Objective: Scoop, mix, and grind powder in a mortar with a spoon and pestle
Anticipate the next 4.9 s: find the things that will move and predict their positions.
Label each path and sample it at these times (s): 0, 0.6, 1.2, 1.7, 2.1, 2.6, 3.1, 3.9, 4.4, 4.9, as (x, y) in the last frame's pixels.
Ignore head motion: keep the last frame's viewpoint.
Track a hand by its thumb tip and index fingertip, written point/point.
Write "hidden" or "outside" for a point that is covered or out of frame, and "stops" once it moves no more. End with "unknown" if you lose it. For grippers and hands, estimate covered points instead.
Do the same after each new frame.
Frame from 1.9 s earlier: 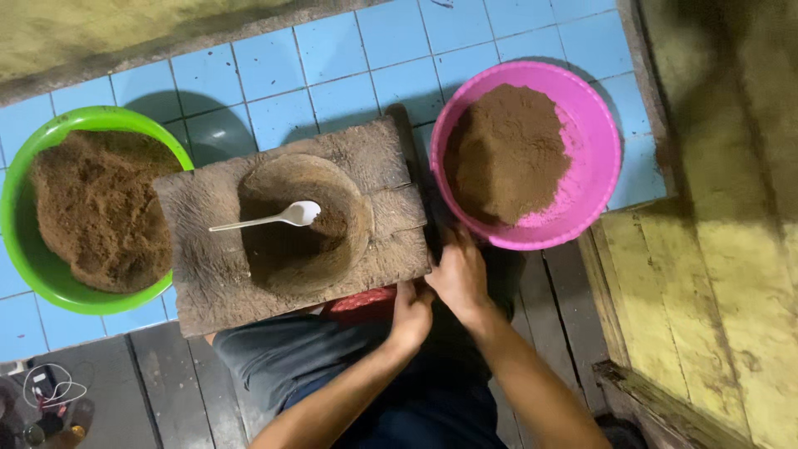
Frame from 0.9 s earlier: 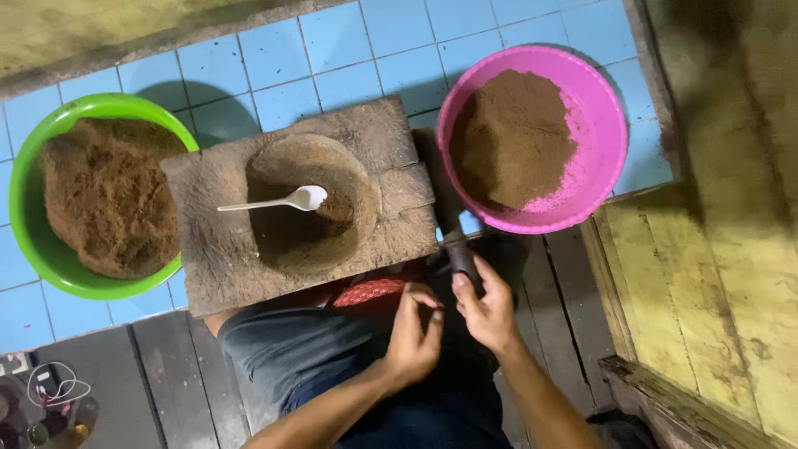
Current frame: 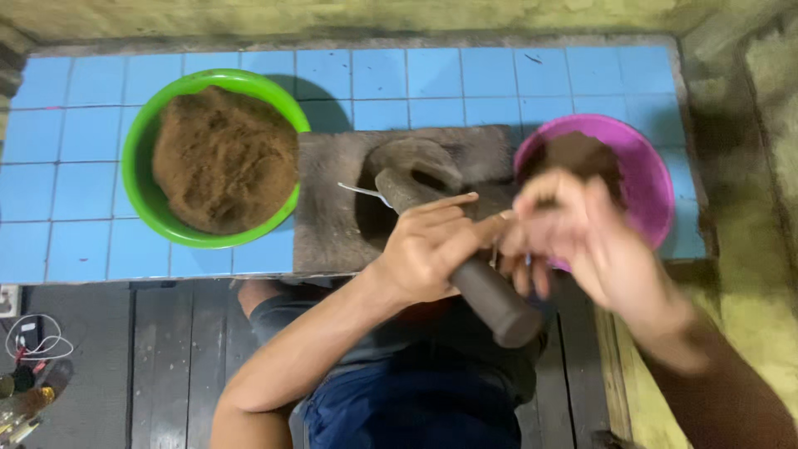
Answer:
dark wooden pestle: (451, 252) (223, 249) (402, 157) (374, 173) (342, 190) (362, 209) (396, 210) (403, 208) (360, 204) (386, 221)
white plastic spoon: (369, 192) (369, 182) (455, 203) (471, 170) (444, 56) (420, 54) (417, 56) (417, 58) stops
left hand: (506, 258)/(503, 220) (270, 185)/(277, 154) (438, 136)/(440, 135) (397, 158)/(409, 156) (328, 158)/(350, 179) (363, 179)/(375, 192) (419, 190)/(423, 201) (429, 186)/(433, 202) (353, 202)/(356, 224) (407, 223)/(397, 239)
right hand: (592, 190)/(521, 217) (373, 181)/(370, 180) (475, 215)/(475, 206) (505, 194)/(507, 176) (481, 88)/(472, 97) (448, 80)/(447, 83) (446, 90)/(445, 91) (446, 94)/(443, 93) (444, 91)/(443, 94) (448, 100)/(446, 96)

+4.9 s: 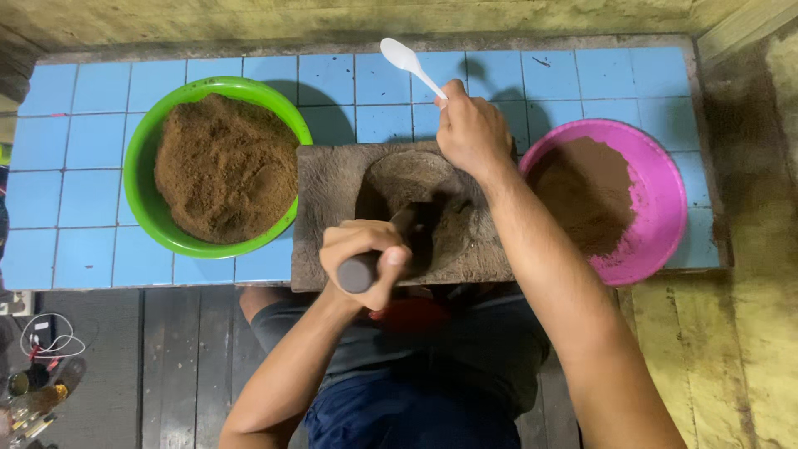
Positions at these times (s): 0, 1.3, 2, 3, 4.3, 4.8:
dark wooden pestle: (382, 244) (391, 239) (382, 238) (367, 251) (407, 250) (397, 237)
left hand: (403, 248)/(394, 261) (419, 221)/(413, 245) (408, 221)/(406, 242) (373, 238)/(375, 261) (440, 251)/(423, 270) (410, 247)/(406, 270)

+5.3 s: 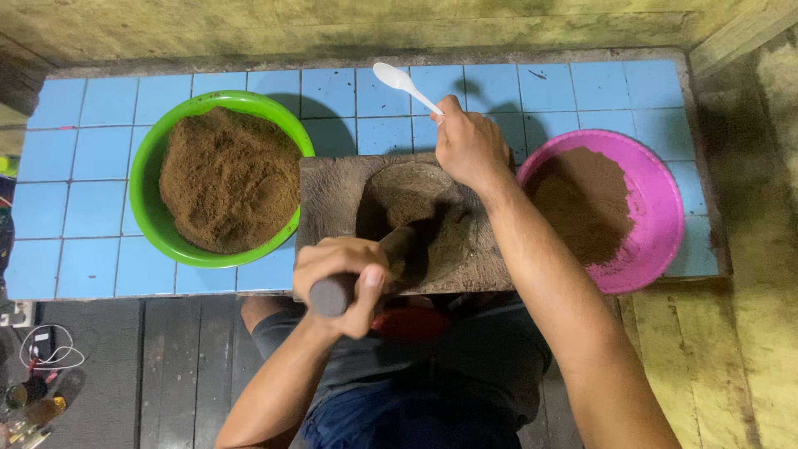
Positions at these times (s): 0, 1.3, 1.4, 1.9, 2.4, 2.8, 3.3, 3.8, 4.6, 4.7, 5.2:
dark wooden pestle: (370, 262) (388, 254) (373, 260) (388, 244) (400, 257) (383, 252) (385, 246) (352, 258) (381, 255) (394, 245) (364, 253)
left hand: (385, 261)/(383, 288) (404, 263)/(402, 287) (388, 263)/(390, 285) (403, 239)/(403, 265) (415, 282)/(413, 303) (394, 250)/(395, 274) (410, 224)/(407, 257) (370, 258)/(377, 293) (411, 253)/(399, 273) (423, 234)/(415, 264) (384, 246)/(381, 279)

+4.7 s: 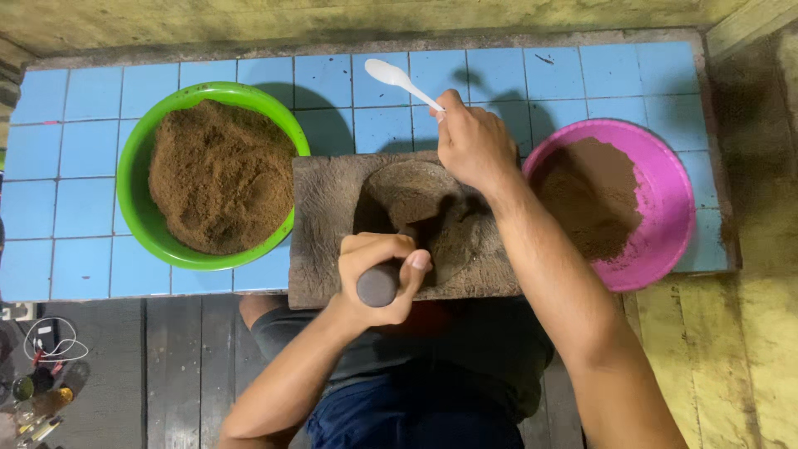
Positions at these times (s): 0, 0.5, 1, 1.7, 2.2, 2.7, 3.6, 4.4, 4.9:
dark wooden pestle: (391, 259) (359, 274) (378, 267) (378, 267) (403, 261) (381, 270) (393, 258) (380, 262) (381, 264)
left hand: (422, 249)/(414, 279) (380, 268)/(377, 301) (399, 257)/(396, 289) (398, 259)/(398, 289) (435, 265)/(426, 292) (392, 287)/(385, 304) (413, 243)/(412, 275) (402, 241)/(400, 269) (392, 271)/(391, 294)

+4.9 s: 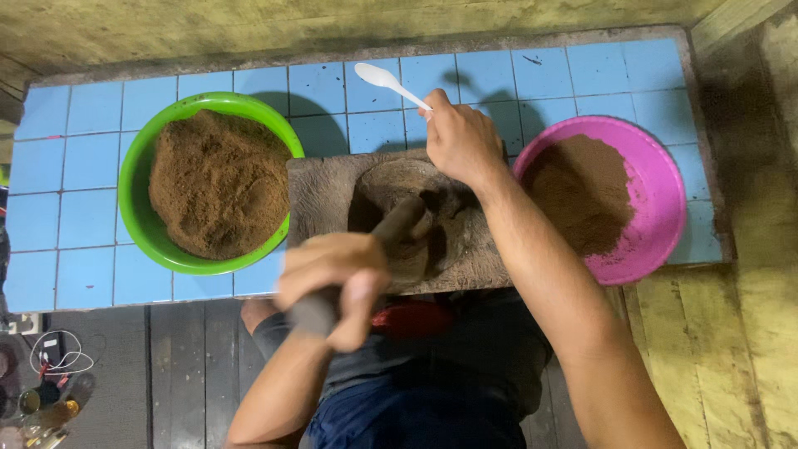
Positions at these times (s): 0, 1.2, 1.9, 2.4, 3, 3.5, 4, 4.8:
dark wooden pestle: (368, 253) (352, 260) (361, 257) (361, 243) (361, 260) (349, 262) (368, 256) (361, 265)
left hand: (377, 259)/(378, 283) (362, 247)/(367, 275) (374, 249)/(377, 274) (382, 219)/(381, 250) (381, 250)/(376, 271) (358, 256)/(363, 286) (383, 237)/(382, 268) (374, 254)/(374, 274)

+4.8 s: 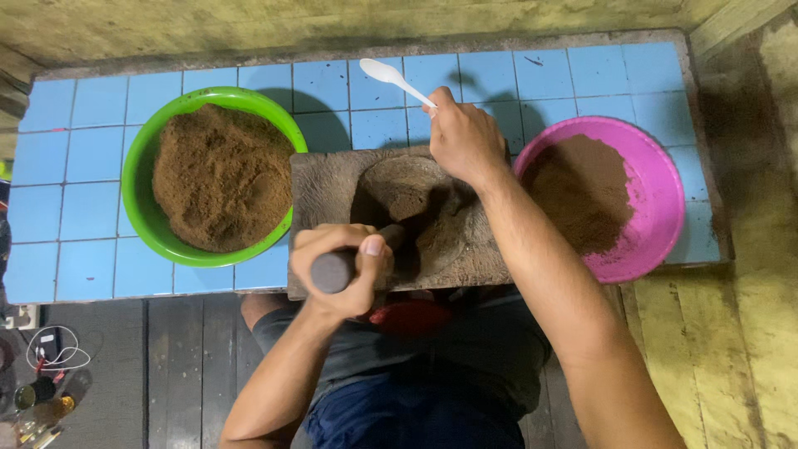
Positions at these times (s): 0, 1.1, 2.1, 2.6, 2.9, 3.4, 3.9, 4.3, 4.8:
dark wooden pestle: (365, 251) (402, 240) (382, 247) (404, 236) (381, 248) (400, 238) (378, 248) (387, 245) (387, 237)
left hand: (378, 239)/(377, 261) (427, 241)/(423, 266) (396, 234)/(394, 264) (428, 221)/(419, 252) (394, 244)/(394, 273) (423, 241)/(416, 270) (393, 272)/(389, 288) (407, 249)/(403, 270) (411, 221)/(404, 250)

